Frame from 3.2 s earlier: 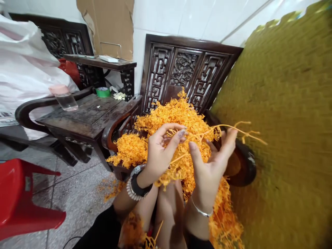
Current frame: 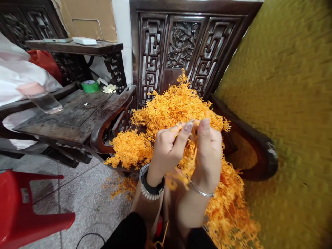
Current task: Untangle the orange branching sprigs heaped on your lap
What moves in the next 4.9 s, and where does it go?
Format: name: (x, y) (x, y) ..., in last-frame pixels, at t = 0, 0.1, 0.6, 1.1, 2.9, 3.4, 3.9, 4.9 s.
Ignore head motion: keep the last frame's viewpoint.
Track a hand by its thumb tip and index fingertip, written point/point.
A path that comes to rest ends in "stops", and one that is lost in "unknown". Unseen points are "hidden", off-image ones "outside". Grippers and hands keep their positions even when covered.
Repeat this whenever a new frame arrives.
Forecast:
long orange branching sprig: (186, 156) (190, 171) (227, 189) (208, 145) (177, 172) (184, 159) (171, 171) hidden
left hand: (190, 127)/(185, 146) (184, 124)/(179, 145) (137, 111)/(144, 129) (187, 136)/(181, 137) (124, 122)/(139, 145) (137, 113)/(147, 133) (177, 141)/(163, 148) (142, 120)/(147, 138)
right hand: (199, 119)/(194, 140) (187, 130)/(190, 145) (232, 137)/(230, 162) (226, 121)/(220, 142) unknown

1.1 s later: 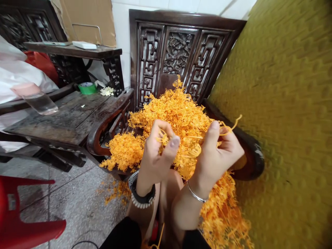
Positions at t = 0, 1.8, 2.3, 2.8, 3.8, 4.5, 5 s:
long orange branching sprig: (200, 145) (172, 170) (178, 158) (167, 169) hidden (180, 165) (191, 169)
left hand: (181, 136)/(175, 137) (123, 123)/(136, 145) (136, 115)/(145, 134) (172, 141)/(159, 148) (140, 122)/(145, 138) (145, 125)/(160, 146) (153, 123)/(159, 143)

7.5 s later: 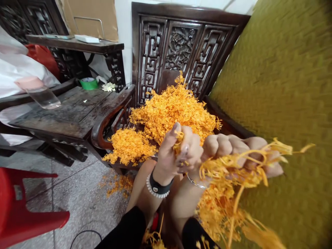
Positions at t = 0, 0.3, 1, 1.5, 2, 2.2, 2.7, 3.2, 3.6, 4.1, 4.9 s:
long orange branching sprig: (239, 173) (215, 160) (175, 138) (174, 137) (170, 134) (171, 148) (177, 149) (173, 148) (176, 146) (176, 156) (167, 147)
left hand: (180, 123)/(188, 150) (156, 120)/(168, 140) (169, 119)/(170, 122) (175, 123)/(170, 134) (170, 114)/(166, 127) (160, 111)/(164, 129) (176, 114)/(183, 121) (179, 115)/(175, 133) (179, 114)/(180, 126) (193, 126)/(186, 139) (171, 112)/(164, 129)

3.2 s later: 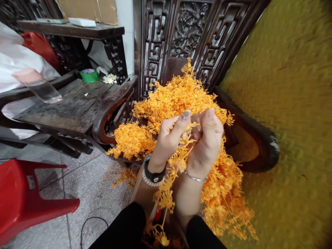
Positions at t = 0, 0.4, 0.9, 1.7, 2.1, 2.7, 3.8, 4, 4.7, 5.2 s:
long orange branching sprig: (181, 149) (183, 145) (184, 158) (173, 147) (195, 174) (195, 171) (223, 155) (228, 160) (195, 159) (176, 159)
left hand: (188, 111)/(183, 132) (188, 110)/(188, 123) (204, 123)/(194, 138) (178, 107)/(170, 127) (173, 106)/(171, 131) (180, 116)/(179, 136) (208, 149)/(186, 147) (214, 154)/(195, 154) unknown
right hand: (210, 107)/(203, 128) (218, 104)/(211, 123) (212, 104)/(206, 125) (181, 138)/(187, 146) (197, 127)/(203, 146) (226, 109)/(212, 133) (270, 123)/(248, 137) (280, 125)/(247, 140) (292, 163)/(227, 174) (186, 136)/(184, 117)

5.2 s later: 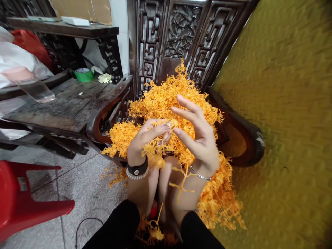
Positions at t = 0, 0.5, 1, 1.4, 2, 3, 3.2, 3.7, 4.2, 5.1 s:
long orange branching sprig: (166, 152) (168, 151) (162, 153) (164, 164) (183, 163) (170, 171) (167, 175) (174, 164) (177, 163) (186, 176)
left hand: (170, 123)/(163, 137) (114, 105)/(132, 123) (178, 117)/(171, 126) (171, 114)/(168, 130) (164, 110)/(175, 113) (169, 114)/(170, 126) (169, 116)/(169, 128) (154, 109)/(163, 130) (168, 115)/(178, 119) (138, 104)/(145, 124)
right hand: (176, 130)/(173, 112) (190, 115)/(191, 112) (172, 122)/(178, 105) (173, 123)/(182, 140) (195, 128)/(185, 131) (170, 132)/(172, 148) (171, 124)/(175, 140) (197, 120)/(199, 138) (183, 124)/(193, 141) (214, 128)/(218, 149)

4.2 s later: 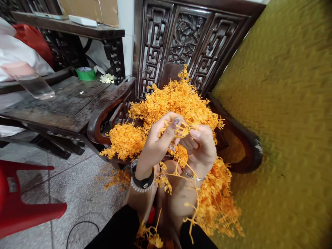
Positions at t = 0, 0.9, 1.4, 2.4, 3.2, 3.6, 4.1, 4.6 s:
long orange branching sprig: (184, 169) (195, 183) (202, 164) (220, 167) (183, 99) (229, 113) (230, 113) (243, 117)
left hand: (178, 121)/(185, 125) (147, 107)/(152, 128) (192, 131)/(204, 125) (200, 171)/(201, 167) (174, 114)/(169, 108) (192, 126)/(193, 123) (174, 112)/(181, 122) (194, 125)/(192, 124)
right hand: (190, 130)/(198, 147) (226, 136)/(225, 157) (283, 131)/(263, 145) (303, 163)/(303, 148) (228, 131)/(212, 131) (202, 119)/(196, 131) (250, 119)/(223, 137) (204, 116)/(202, 131)

